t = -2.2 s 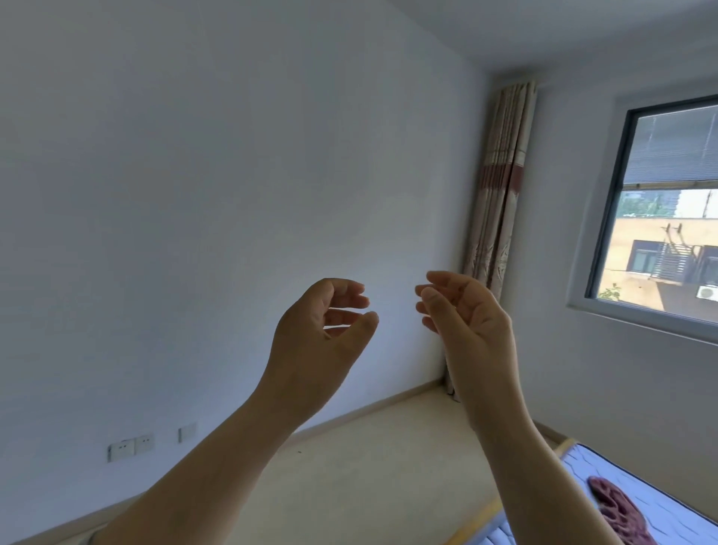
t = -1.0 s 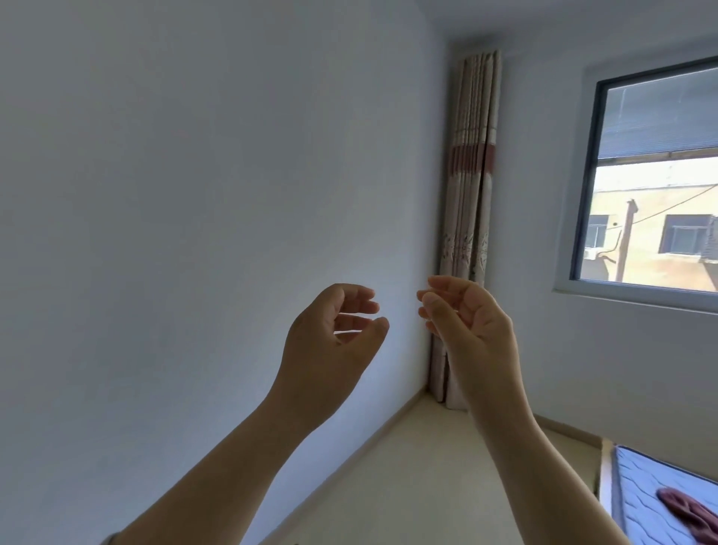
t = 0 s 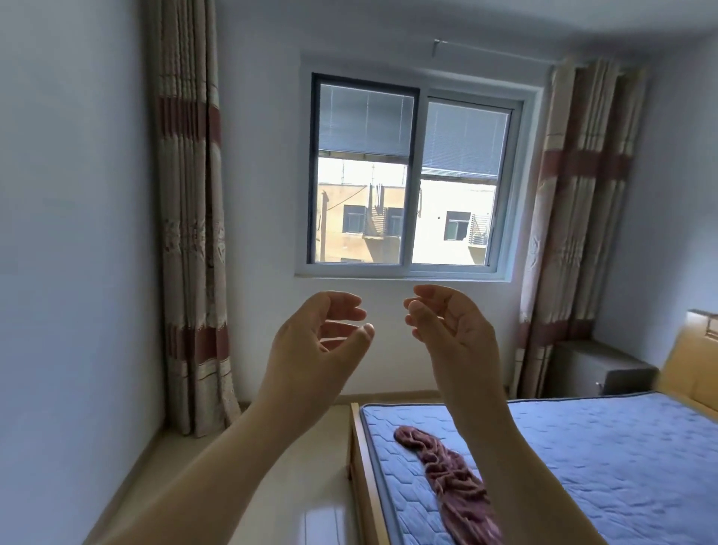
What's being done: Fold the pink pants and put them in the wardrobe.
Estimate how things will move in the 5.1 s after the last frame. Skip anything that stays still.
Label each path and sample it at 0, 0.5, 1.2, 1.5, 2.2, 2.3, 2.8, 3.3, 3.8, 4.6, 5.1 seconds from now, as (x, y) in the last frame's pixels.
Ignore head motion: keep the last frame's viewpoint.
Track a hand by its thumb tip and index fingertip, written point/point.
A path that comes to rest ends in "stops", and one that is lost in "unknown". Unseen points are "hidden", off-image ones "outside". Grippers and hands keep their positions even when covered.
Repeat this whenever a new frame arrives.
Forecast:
pink fleece pants: (458, 491) (458, 491) (458, 491) (458, 491) (458, 491) (458, 491) (458, 491) (458, 491) (504, 482) (503, 410) (505, 381)
left hand: (371, 324)/(363, 302) (379, 290)/(377, 278) (463, 317)/(464, 308) (480, 337)/(483, 329) (506, 387)/(510, 384) (510, 397)/(515, 395) (524, 464)/(528, 463) (520, 508)/(526, 509) (509, 522)/(515, 524) (513, 467)/(514, 469) (521, 415)/(514, 415)
right hand: (413, 304)/(413, 292) (410, 287)/(413, 280) (497, 311)/(497, 307) (514, 338)/(515, 335) (534, 418)/(537, 415) (538, 435)/(541, 432) (558, 537)/(562, 542) outside outside (532, 477)/(527, 477) (505, 454)/(517, 453)

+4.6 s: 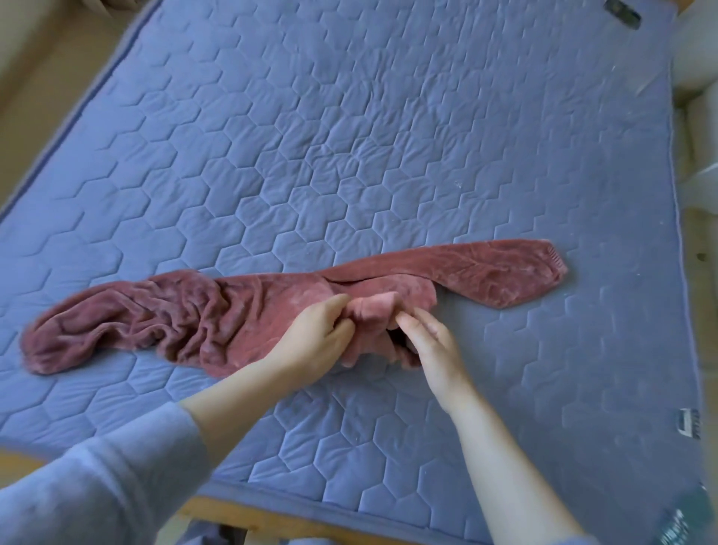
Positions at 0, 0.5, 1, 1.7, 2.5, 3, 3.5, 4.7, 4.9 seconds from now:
pink fleece pants: (292, 315) (321, 291) (346, 266) hidden hidden hidden hidden hidden hidden
left hand: (345, 320)/(351, 326) (323, 244)/(309, 263) (322, 217)/(258, 95) unknown
right hand: (394, 317)/(382, 321) (338, 342)/(348, 308) (451, 225)/(451, 234) unknown

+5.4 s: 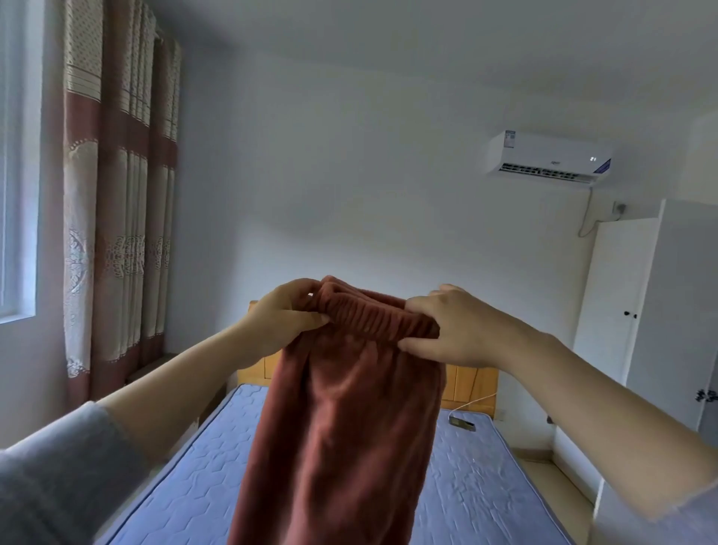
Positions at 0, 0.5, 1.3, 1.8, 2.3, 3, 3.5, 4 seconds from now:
pink fleece pants: (346, 421) (365, 429) (291, 447) (288, 460) (288, 488) (308, 487) (437, 508) outside
left hand: (325, 324)/(335, 297) (333, 326)/(343, 294) (305, 359)/(321, 281) (289, 336)/(282, 326) (303, 335)/(299, 322) (304, 324)/(295, 311) (358, 375)/(349, 370) (381, 503)/(371, 500)
right hand: (396, 343)/(416, 336) (387, 326)/(414, 270) (313, 344)/(308, 331) (320, 388)/(319, 381) (328, 440)/(340, 442) (365, 489)/(382, 478) (527, 475)/(533, 455) outside

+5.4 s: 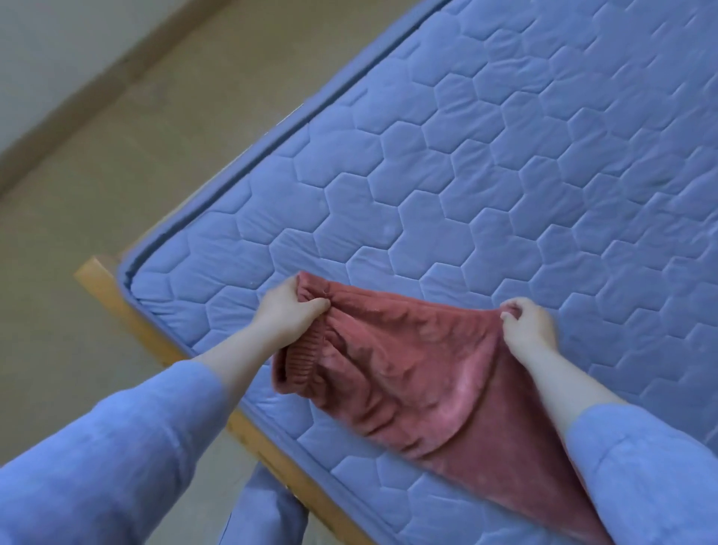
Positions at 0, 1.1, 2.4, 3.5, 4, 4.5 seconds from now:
pink fleece pants: (454, 399) (508, 429) (563, 439) (574, 473) (590, 474) (650, 518)
left hand: (325, 300)/(315, 292) (436, 336)/(413, 294) (657, 503)/(640, 469) (646, 422)/(638, 415) (683, 449)/(676, 432) outside
right hand: (508, 317)/(501, 312) (531, 355)/(544, 336) outside/(661, 542) outside outside outside

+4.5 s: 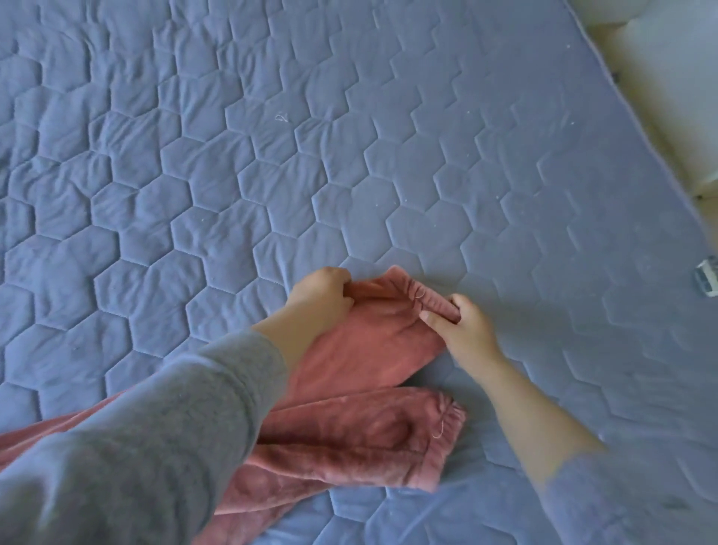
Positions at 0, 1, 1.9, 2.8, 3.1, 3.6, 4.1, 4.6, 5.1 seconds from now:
pink fleece pants: (286, 433) (178, 430) (233, 442) (241, 429) (254, 416) (263, 419) (279, 415) (283, 414) (204, 453)
left hand: (347, 296)/(344, 293) (371, 462)/(377, 422) (404, 405)/(366, 414) (377, 329)/(375, 324) (367, 293)/(355, 285) (381, 291)/(374, 279) (369, 296)/(356, 277) (339, 285)/(331, 273) (251, 318)/(250, 305)
right hand: (420, 314)/(442, 321) (457, 464)/(454, 454) (465, 404)/(458, 400) (437, 339)/(445, 345) (425, 330)/(430, 327) (427, 326)/(432, 312) (413, 320)/(444, 298) (419, 318)/(430, 314) (335, 352)/(336, 335)

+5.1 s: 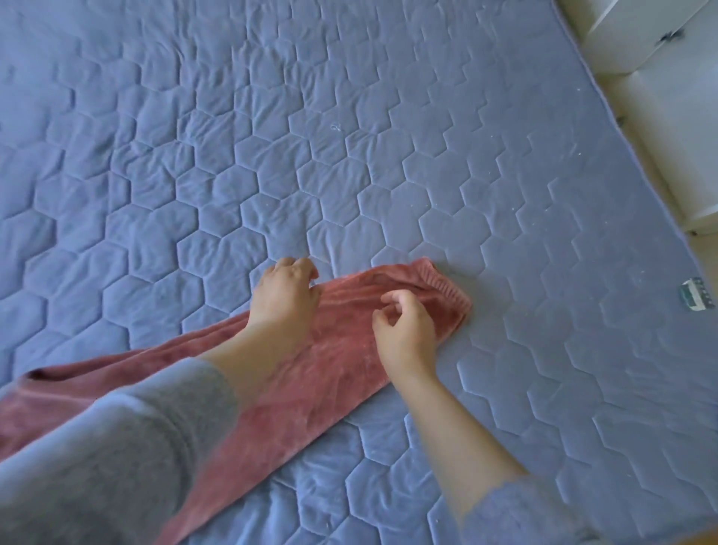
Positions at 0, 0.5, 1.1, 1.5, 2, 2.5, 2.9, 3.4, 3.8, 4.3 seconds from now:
pink fleece pants: (258, 410) (258, 410) (258, 410) (247, 409) (222, 418) (240, 398) (260, 393) (273, 388) (267, 390) (245, 403)
left hand: (314, 280)/(312, 271) (56, 416)/(56, 417) outside outside outside outside (80, 454)/(81, 448) (116, 453)/(125, 429) (156, 444)/(156, 376) (159, 358)/(154, 360)
right hand: (381, 312)/(382, 299) (175, 415)/(171, 398) outside outside outside/(26, 476) (38, 482)/(34, 470) (189, 418)/(184, 414) (157, 453)/(185, 435) (212, 422)/(210, 412) (234, 435)/(217, 427)

